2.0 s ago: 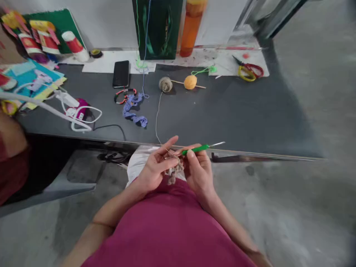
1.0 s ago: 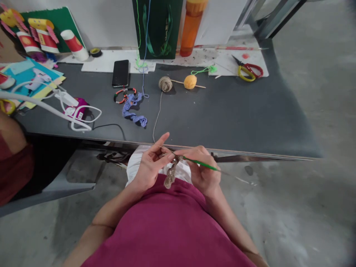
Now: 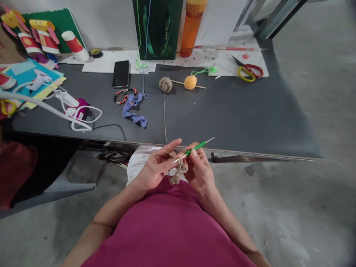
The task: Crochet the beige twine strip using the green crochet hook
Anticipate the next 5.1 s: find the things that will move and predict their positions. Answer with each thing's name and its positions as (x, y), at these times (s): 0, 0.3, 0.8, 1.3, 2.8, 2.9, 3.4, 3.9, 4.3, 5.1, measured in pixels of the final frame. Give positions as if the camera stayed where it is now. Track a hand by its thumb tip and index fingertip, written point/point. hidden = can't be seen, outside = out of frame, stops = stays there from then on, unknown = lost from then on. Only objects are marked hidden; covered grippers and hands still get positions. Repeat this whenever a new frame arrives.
green crochet hook: (202, 153) (199, 154) (208, 156) (209, 149) (194, 151) (196, 150) (202, 167) (209, 169) (210, 147) (214, 153)
beige crocheted twine strip: (179, 170) (182, 167) (176, 168) (177, 168) (176, 171) (179, 166) (183, 167) (190, 170) (185, 168) (177, 169)
left hand: (180, 163)/(180, 142) (180, 158)/(174, 137) (177, 156)/(173, 137) (177, 158)/(176, 143) (182, 162)/(180, 143) (182, 161)/(177, 138) (184, 161)/(161, 127) (189, 175)/(173, 129) (180, 164)/(179, 138) (176, 157)/(177, 139)

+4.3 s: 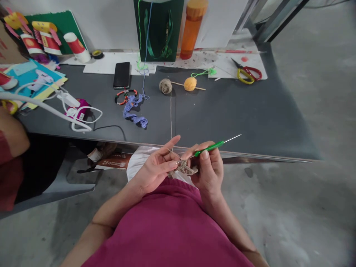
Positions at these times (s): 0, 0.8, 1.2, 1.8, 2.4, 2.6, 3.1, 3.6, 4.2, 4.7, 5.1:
green crochet hook: (210, 148) (213, 154) (198, 160) (212, 157) (200, 154) (196, 166) (205, 159) (203, 147) (194, 159) (211, 218) (196, 164)
beige crocheted twine strip: (185, 168) (176, 170) (181, 172) (175, 169) (181, 168) (174, 170) (172, 171) (171, 171) (170, 171) (175, 200) (169, 171)
left hand: (180, 164)/(179, 139) (176, 158)/(177, 140) (180, 159)/(176, 138) (178, 161)/(174, 136) (180, 162)/(177, 139) (177, 158)/(174, 138) (177, 161)/(176, 140) (178, 165)/(182, 148) (173, 160)/(174, 143) unknown
right hand: (202, 150)/(196, 153) (201, 153)/(197, 152) (184, 159)/(183, 156) (198, 155)/(196, 155) (190, 153)/(188, 153) (182, 161)/(180, 159) (191, 157)/(188, 155) (195, 148)/(190, 152) (177, 161)/(175, 151) (169, 177)/(172, 189) (182, 162)/(177, 149)

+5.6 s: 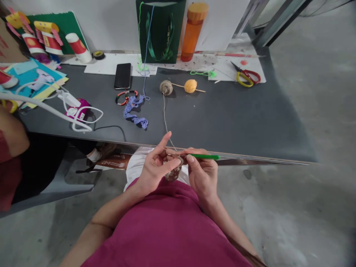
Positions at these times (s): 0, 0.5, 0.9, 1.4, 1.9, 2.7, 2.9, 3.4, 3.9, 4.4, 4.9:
green crochet hook: (202, 156) (203, 151) (211, 160) (209, 162) (200, 161) (211, 152) (200, 156) (199, 164) (201, 149) (200, 150) (204, 145)
beige crocheted twine strip: (173, 171) (175, 169) (169, 170) (171, 175) (172, 170) (172, 172) (174, 171) (173, 172) (171, 173) (183, 171) (186, 171)
left hand: (180, 160)/(170, 132) (179, 159)/(174, 136) (175, 157)/(170, 135) (175, 159)/(176, 142) (178, 159)/(175, 140) (176, 162)/(176, 143) (179, 164)/(177, 142) (177, 160)/(176, 141) (176, 165)/(181, 149) (181, 163)/(177, 143) (180, 165)/(181, 144)
right hand: (185, 156)/(183, 152) (189, 153)/(188, 152) (187, 158)/(183, 157) (189, 159)/(188, 155) (181, 159)/(178, 156) (199, 153)/(194, 153) (189, 154)/(186, 154) (182, 159)/(179, 158) (194, 151)/(188, 153) (189, 150)/(186, 152) (195, 149)/(190, 151)

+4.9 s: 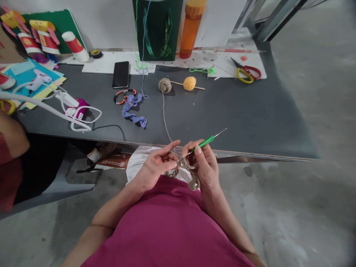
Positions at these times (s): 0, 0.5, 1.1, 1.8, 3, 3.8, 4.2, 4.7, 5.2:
green crochet hook: (204, 143) (212, 160) (195, 175) (200, 155) (194, 148) (199, 148) (204, 144) (199, 161) (192, 173)
beige crocheted twine strip: (186, 170) (181, 169) (171, 175) (176, 170) (172, 171) (180, 165) (179, 165) (171, 165) (170, 170)
left hand: (180, 163)/(180, 143) (178, 159)/(174, 138) (177, 157)/(173, 136) (179, 162)/(177, 138) (179, 166)/(181, 144) (180, 160)/(178, 142) (176, 161)/(178, 142) (174, 156)/(171, 138) (175, 156)/(173, 137)
right hand: (195, 147)/(190, 150) (194, 159)/(189, 157) (180, 164)/(176, 159) (187, 153)/(184, 153) (187, 150)/(181, 154) (187, 148)/(184, 149) (194, 147)/(188, 150) (183, 159)/(177, 158) (178, 160)/(173, 158)

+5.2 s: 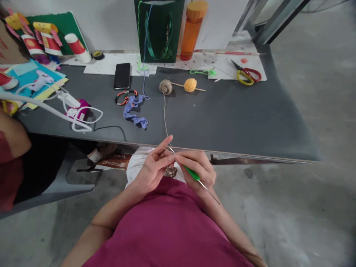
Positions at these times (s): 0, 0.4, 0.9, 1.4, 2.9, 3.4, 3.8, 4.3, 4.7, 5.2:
green crochet hook: (192, 174) (210, 152) (195, 169) (207, 154) (196, 167) (201, 147) (197, 165) (208, 149) (196, 164) (208, 161)
beige crocheted twine strip: (171, 171) (176, 166) (171, 172) (180, 163) (176, 168) (181, 167) (171, 168) (177, 166) (176, 170) (179, 170)
left hand: (175, 157)/(173, 138) (174, 157)/(176, 140) (177, 157)/(174, 136) (178, 161)/(178, 140) (178, 156)/(158, 128) (176, 159)/(177, 140) (177, 157)/(171, 135) (176, 157)/(178, 142) (178, 157)/(173, 137) (178, 158)/(173, 135)
right hand: (178, 161)/(173, 159) (195, 152)/(191, 151) (179, 160)/(176, 157) (194, 151)/(189, 152) (180, 158)/(178, 155) (191, 148)/(188, 150) (183, 159)/(178, 157) (197, 151)/(190, 150) (181, 158)/(177, 156) (192, 157)/(187, 154)

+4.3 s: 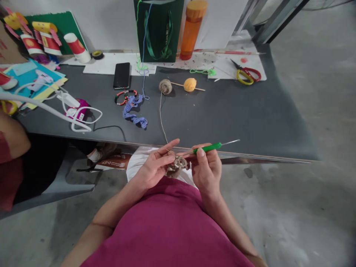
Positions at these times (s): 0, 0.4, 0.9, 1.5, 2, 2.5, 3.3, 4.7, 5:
green crochet hook: (207, 148) (196, 163) (208, 160) (211, 154) (199, 157) (203, 161) (198, 155) (205, 165) (204, 149)
left hand: (176, 157)/(178, 141) (178, 157)/(173, 136) (178, 158)/(173, 135) (175, 158)/(174, 140) (179, 159)/(175, 140) (178, 157)/(175, 138) (179, 161)/(176, 139) (175, 155)/(176, 140) (178, 159)/(178, 142)
right hand: (196, 150)/(190, 150) (181, 157)/(177, 156) (192, 157)/(187, 154) (200, 153)/(196, 154) (183, 156)/(179, 154) (187, 157)/(185, 154) (187, 155)/(182, 155) (186, 160)/(182, 155) (191, 152)/(187, 152)

